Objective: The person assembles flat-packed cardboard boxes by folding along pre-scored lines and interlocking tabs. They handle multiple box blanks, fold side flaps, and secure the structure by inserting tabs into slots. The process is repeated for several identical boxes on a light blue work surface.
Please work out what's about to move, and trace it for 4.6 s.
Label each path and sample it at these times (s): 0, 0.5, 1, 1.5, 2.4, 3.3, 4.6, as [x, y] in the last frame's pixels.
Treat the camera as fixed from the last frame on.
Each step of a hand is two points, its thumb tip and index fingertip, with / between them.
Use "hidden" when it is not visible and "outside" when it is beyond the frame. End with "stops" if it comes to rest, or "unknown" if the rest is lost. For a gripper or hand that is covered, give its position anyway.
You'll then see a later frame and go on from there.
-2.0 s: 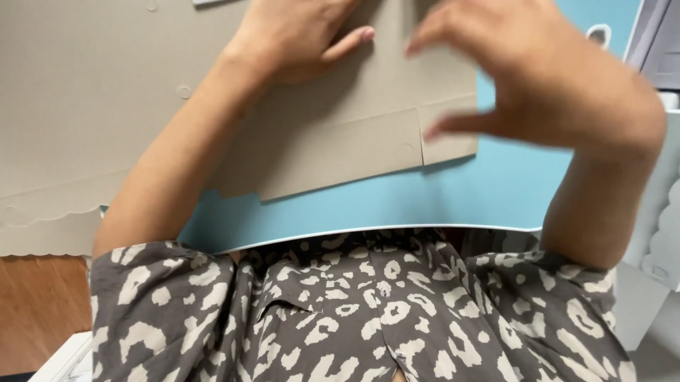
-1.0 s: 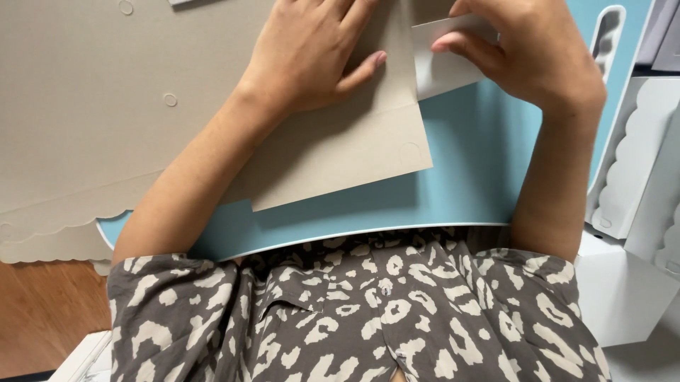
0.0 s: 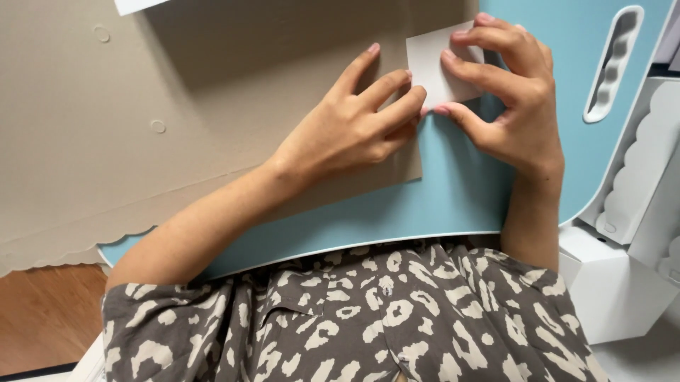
scalloped cardboard box blank: [175, 72] [185, 76] [206, 80] [178, 88] [197, 64] [228, 50] [217, 47]
left hand: [415, 114]/[414, 112] [446, 129]/[442, 120] [426, 135]/[423, 122] [402, 133]/[402, 106] [361, 157]/[371, 105] [286, 142]/[313, 122] [349, 121]/[337, 31]
right hand: [432, 106]/[444, 65] [438, 93]/outside [426, 109]/outside [457, 72]/outside [467, 75]/outside [430, 113]/[410, 106] [352, 122]/[344, 64]

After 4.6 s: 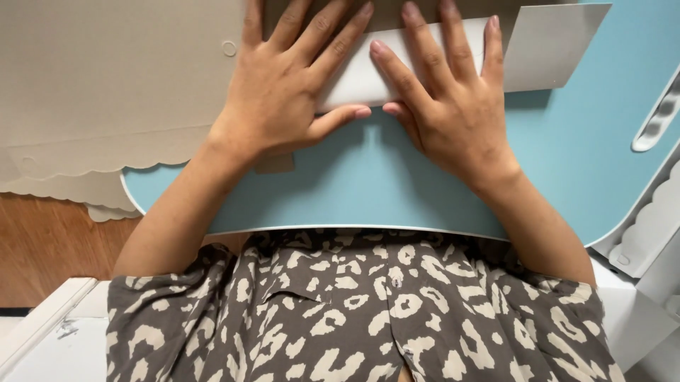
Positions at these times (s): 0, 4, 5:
scalloped cardboard box blank: [239, 21] outside outside
left hand: [376, 108]/[369, 7] [330, 52]/outside [332, 157]/[341, 92]
right hand: [379, 109]/[374, 45] [386, 47]/outside [378, 54]/[347, 18]

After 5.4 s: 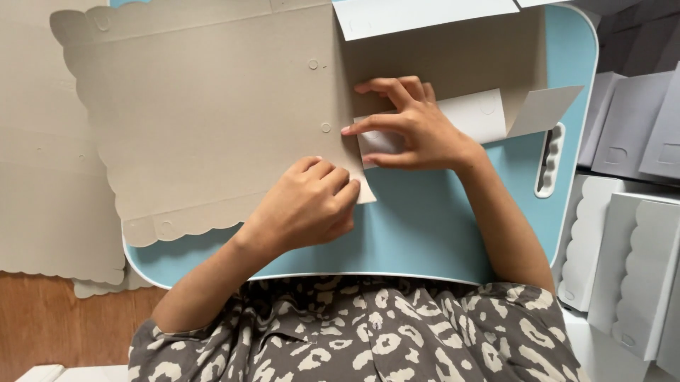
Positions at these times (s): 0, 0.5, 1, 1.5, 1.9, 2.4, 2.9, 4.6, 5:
scalloped cardboard box blank: [329, 95] [328, 81] [339, 95] [346, 90] [353, 85] [350, 76] [339, 91] [302, 103] [303, 104]
left hand: [347, 207]/[344, 192] [337, 151]/[346, 135] [339, 147]/[347, 124] [343, 179]/[346, 113] [348, 174]/[345, 100] [347, 173]/[377, 84] [338, 188]/[375, 98] [259, 6]/outside [303, 57]/[299, 15]
right hand: [362, 164]/[350, 135] [372, 180]/[353, 138] [340, 183]/[347, 118] [343, 179]/[356, 109] [342, 176]/[359, 107] [355, 176]/[366, 78] [379, 173]/[372, 90] [340, 180]/[305, 88] [339, 174]/[321, 95]

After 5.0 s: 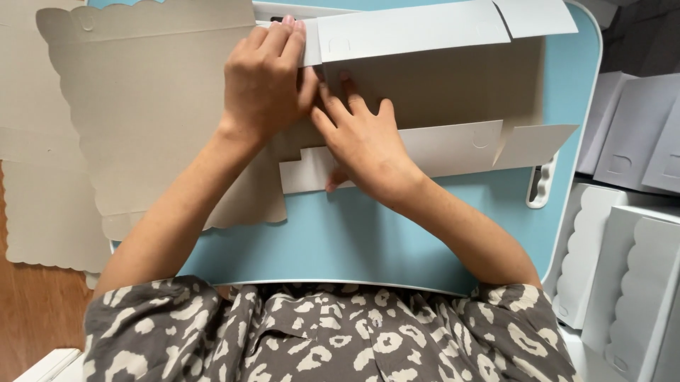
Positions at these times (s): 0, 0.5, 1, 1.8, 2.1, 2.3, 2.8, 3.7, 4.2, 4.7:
scalloped cardboard box blank: [297, 115] [301, 117] [305, 140] [326, 194] [328, 196] [328, 207] [329, 200] [351, 177] [360, 196] [348, 204]
left hand: [301, 68]/[299, 25] [339, 74]/[310, 14] [310, 77]/[324, 50] [334, 113]/[323, 122] [294, 106]/[307, 120] [284, 120]/[298, 139] [289, 112]/[316, 92] [229, 75]/[240, 39] [196, 70]/[220, 85] [250, 116]/[251, 95]
right hand: [331, 185]/[316, 106] [334, 191]/[319, 105] [323, 225]/[306, 142] [354, 111]/[356, 117] [368, 113]/[356, 126] [334, 138]/[334, 138] [326, 128]/[328, 133] [321, 92]/[313, 67] [349, 107]/[322, 113] [326, 142]/[327, 142]

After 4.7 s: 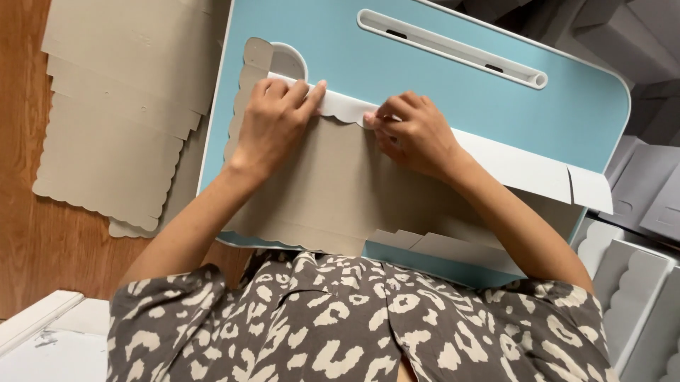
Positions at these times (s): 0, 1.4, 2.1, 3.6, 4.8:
scalloped cardboard box blank: [395, 189] [408, 208] [411, 209] [396, 195] [395, 198]
left hand: [315, 107]/[319, 88] [338, 115]/[349, 123] [358, 119]/[346, 122] [294, 102]/[288, 93] [289, 101]/[292, 100]
right hand: [380, 130]/[381, 130] [376, 132]/[389, 134] [416, 139]/[426, 146] [329, 105]/[351, 114] [304, 95]/[295, 101]

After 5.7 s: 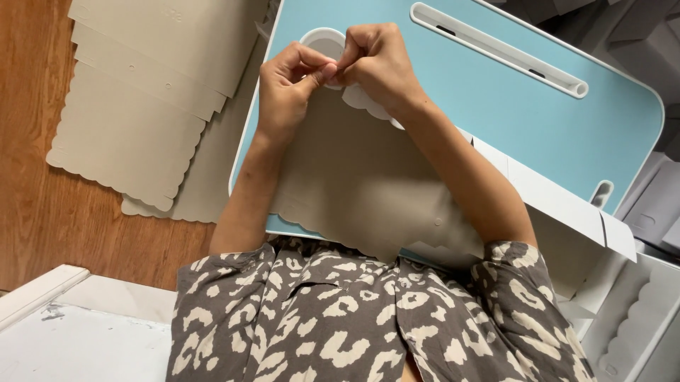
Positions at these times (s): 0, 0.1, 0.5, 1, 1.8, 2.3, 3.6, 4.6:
scalloped cardboard box blank: [427, 196] [426, 194] [457, 129] [487, 81] [479, 82] [473, 84] [484, 88] [475, 94]
left hand: [335, 66]/[329, 70] [327, 59]/[322, 63] [273, 25]/[273, 31] [299, 61]/[280, 21] [325, 157]/[324, 132] [334, 162]/[315, 90] [366, 166]/[371, 158] [394, 159]/[392, 106]
right hand: [329, 81]/[355, 73] [321, 70]/[347, 69] [336, 161]/[325, 122] [335, 195]/[321, 143] [328, 146]/[341, 127] [331, 162]/[338, 132] [433, 157]/[437, 148] [399, 155]/[388, 144]

